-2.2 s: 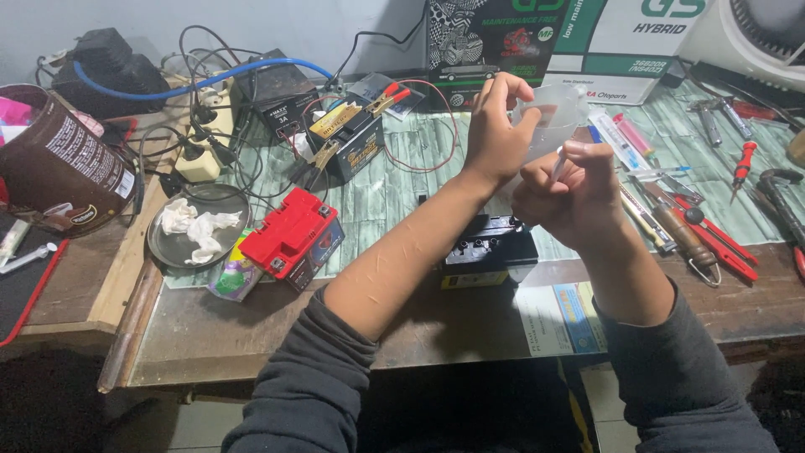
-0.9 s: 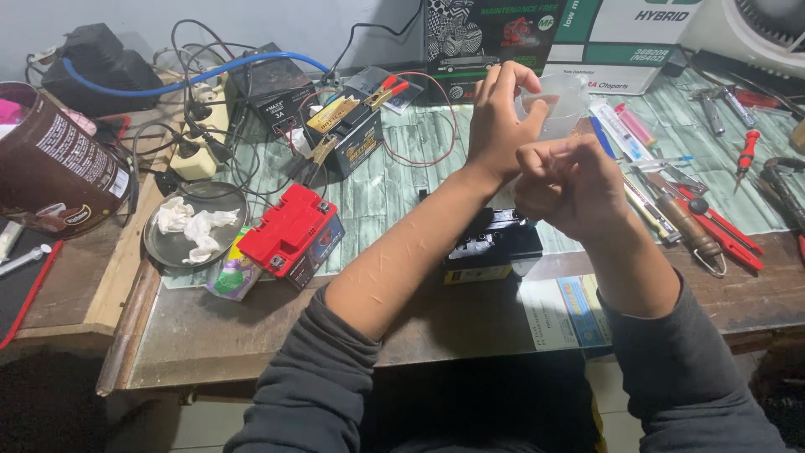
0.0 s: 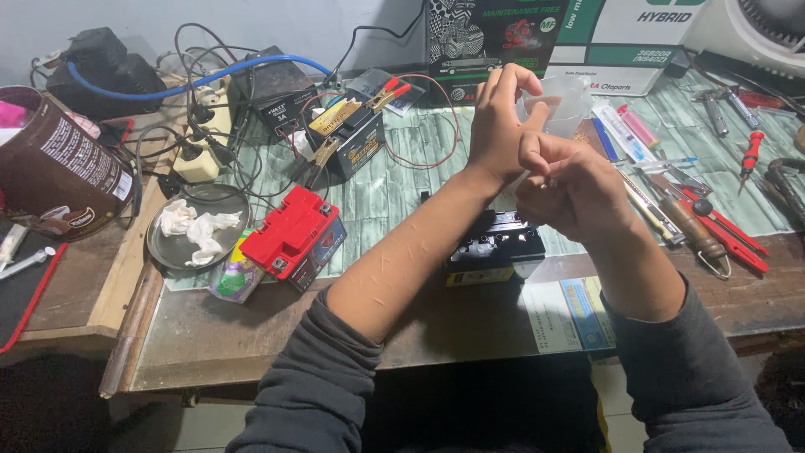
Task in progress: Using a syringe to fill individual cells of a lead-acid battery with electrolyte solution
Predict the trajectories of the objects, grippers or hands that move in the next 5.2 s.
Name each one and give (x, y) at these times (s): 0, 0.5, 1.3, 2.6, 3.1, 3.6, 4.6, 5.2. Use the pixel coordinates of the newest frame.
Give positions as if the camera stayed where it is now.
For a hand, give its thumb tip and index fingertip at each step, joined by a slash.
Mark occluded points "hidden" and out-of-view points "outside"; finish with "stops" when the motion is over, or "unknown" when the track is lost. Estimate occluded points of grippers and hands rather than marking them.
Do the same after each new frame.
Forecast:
translucent plastic container: (551, 122) (554, 119) (550, 133) (540, 141) (537, 141) (532, 141) (542, 137) (545, 138)
clear plastic syringe: (558, 160) (559, 157) (600, 107) (569, 104) (565, 101) (551, 97) (582, 98) (576, 107)
left hand: (546, 103)/(535, 96) (534, 111)/(533, 98) (555, 112)/(552, 92) (549, 126)/(541, 123) (559, 135)/(557, 124) (549, 121)/(549, 80) (556, 164)/(579, 119) (530, 148)/(563, 127)
right hand: (547, 168)/(544, 176) (561, 151)/(553, 153) (619, 103)/(617, 103) (555, 99)/(554, 98) (567, 96)/(556, 98) (552, 101)/(546, 85) (583, 94)/(588, 102) (577, 99)/(590, 103)

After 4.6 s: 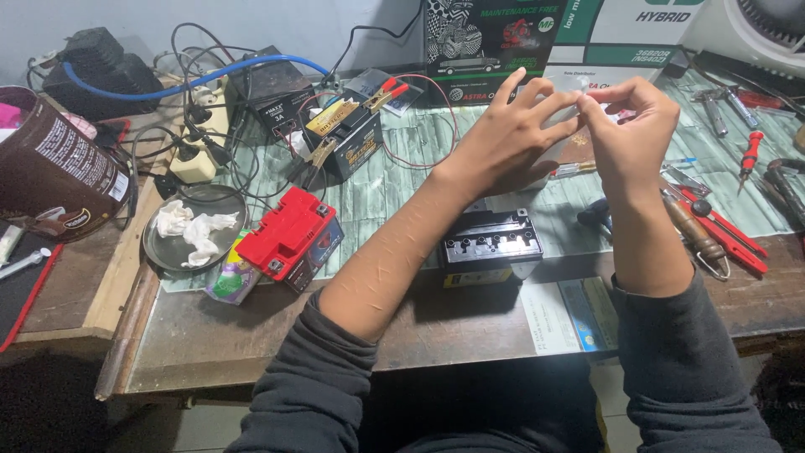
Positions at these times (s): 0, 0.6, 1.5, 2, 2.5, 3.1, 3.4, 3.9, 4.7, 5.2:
translucent plastic container: (541, 136) (544, 137) (547, 135) (547, 134) (548, 135) (553, 124) (552, 127) (552, 129) (555, 131) (547, 130)
left hand: (556, 163)/(579, 117) (529, 147)/(562, 125) (534, 148)/(573, 116) (532, 147)/(573, 118) (534, 136)/(567, 119) (560, 150)/(559, 101) (553, 159)/(567, 104) (551, 158)/(571, 92) (547, 163)/(565, 100) (542, 128)/(570, 97)
right hand: (582, 92)/(587, 100) (576, 98)/(589, 102) (589, 89)/(629, 97) (593, 82)/(636, 95) (586, 85)/(619, 82) (574, 90)/(604, 101) (582, 87)/(575, 106) (570, 74)/(605, 92) (560, 96)/(583, 95) (604, 91)/(606, 102)

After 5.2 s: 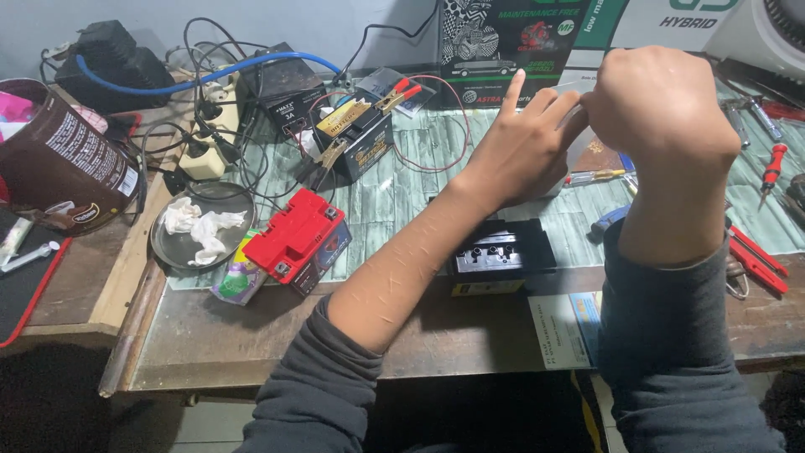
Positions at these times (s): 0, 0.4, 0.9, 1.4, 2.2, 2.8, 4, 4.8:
clear plastic syringe: hidden hidden hidden (585, 110) (586, 107) (589, 102) (592, 97) (592, 84)
left hand: (558, 138)/(589, 108) (561, 169)/(579, 118) (557, 162)/(563, 133) (561, 160)/(561, 138) (561, 160)/(588, 115) (561, 159)/(597, 111) (562, 157)/(593, 107) (575, 108)/(572, 89)
right hand: (624, 102)/(625, 113) (591, 104)/(633, 113) (587, 97)/(635, 108) (590, 91)/(630, 105) (601, 77)/(646, 97) (604, 71)/(641, 89) (600, 62)/(650, 86) (606, 43)/(657, 73)

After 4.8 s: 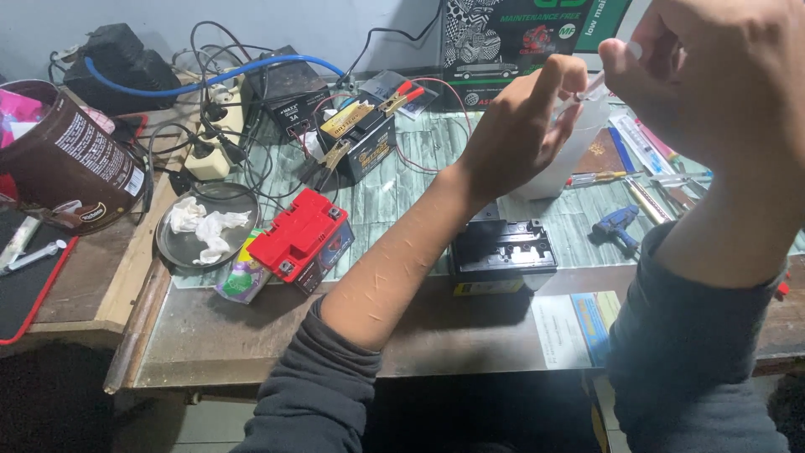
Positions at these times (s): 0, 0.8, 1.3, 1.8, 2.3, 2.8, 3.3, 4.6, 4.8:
translucent plastic container: (566, 140) (567, 110) stops
clear plastic syringe: (595, 86) (623, 181) (624, 197) (592, 222) (566, 217) (535, 215) (524, 216) stops
left hand: (578, 109)/(575, 90) (576, 217)/(560, 192) (568, 227)/(533, 191) (518, 237)/(536, 172) (506, 199)/(508, 144) (497, 208)/(512, 144) (506, 215)/(514, 153) (497, 220)/(521, 138) (498, 227)/(521, 135)
right hand: (609, 45)/(659, 74) (680, 143)/(669, 156) (664, 121)/(589, 210) (606, 173)/(625, 235) (555, 165)/(581, 230) (507, 159)/(556, 213) (490, 180)/(503, 220) (495, 168)/(510, 220) (496, 170)/(530, 221)

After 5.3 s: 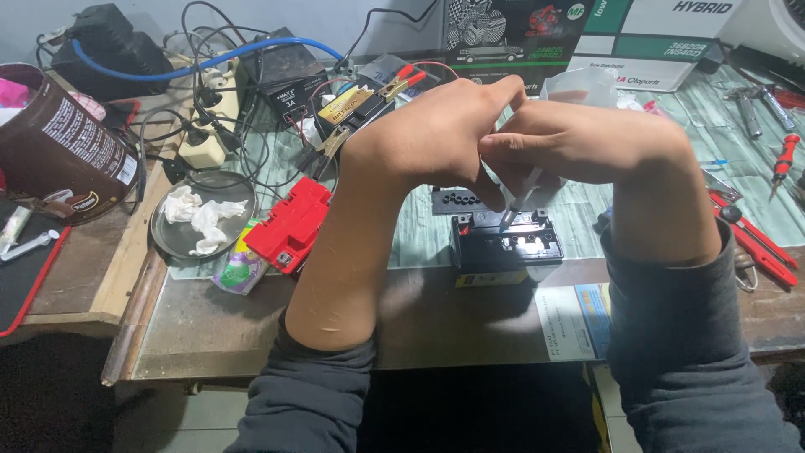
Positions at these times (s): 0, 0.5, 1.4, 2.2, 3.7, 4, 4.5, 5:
translucent plastic container: (575, 94) (575, 94) (575, 94) (575, 94) (575, 130) stops
clear plastic syringe: (519, 201) (517, 198) (522, 202) (517, 199) (607, 90) (605, 86) hidden hidden
left hand: (496, 215)/(512, 126) (477, 200)/(512, 119) (485, 187)/(503, 111) (487, 197)/(504, 115) (600, 134)/(603, 104) (584, 127)/(598, 95) (577, 135)/(593, 105) (565, 141)/(596, 106)
right hand: (483, 150)/(522, 200) (495, 154)/(527, 183) (482, 163)/(528, 194) (481, 165)/(525, 182) (595, 74)/(619, 83) (599, 68)/(615, 80) (588, 84)/(608, 80) (601, 93)/(598, 82)

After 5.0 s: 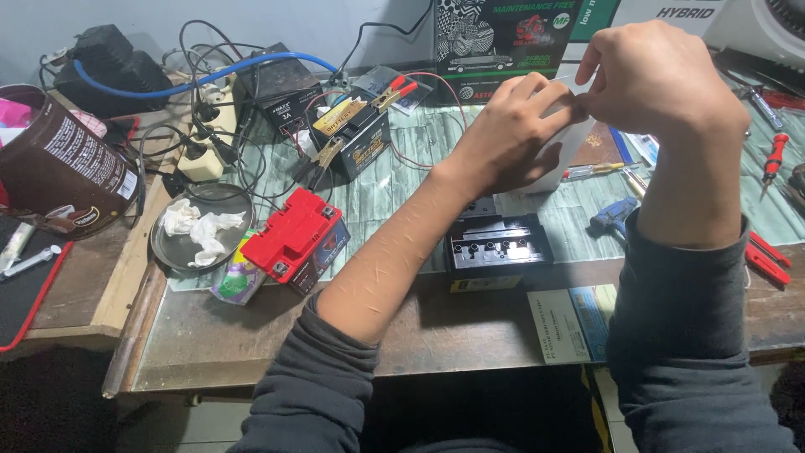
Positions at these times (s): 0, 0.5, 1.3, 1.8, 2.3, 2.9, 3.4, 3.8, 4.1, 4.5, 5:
left hand: (554, 146)/(582, 112) (557, 140)/(588, 96) (553, 139)/(574, 106) (553, 136)/(574, 104) (552, 137)/(574, 107) (552, 137)/(571, 109) stops
right hand: (587, 99)/(585, 88) (566, 101)/(590, 83) (578, 88)/(595, 73) (579, 87)/(600, 67) (580, 82)/(600, 59) (584, 79)/(605, 60) (584, 80)/(609, 60) (584, 78)/(610, 61) (585, 78)/(612, 62) (587, 79)/(613, 60) (591, 76)/(618, 58)

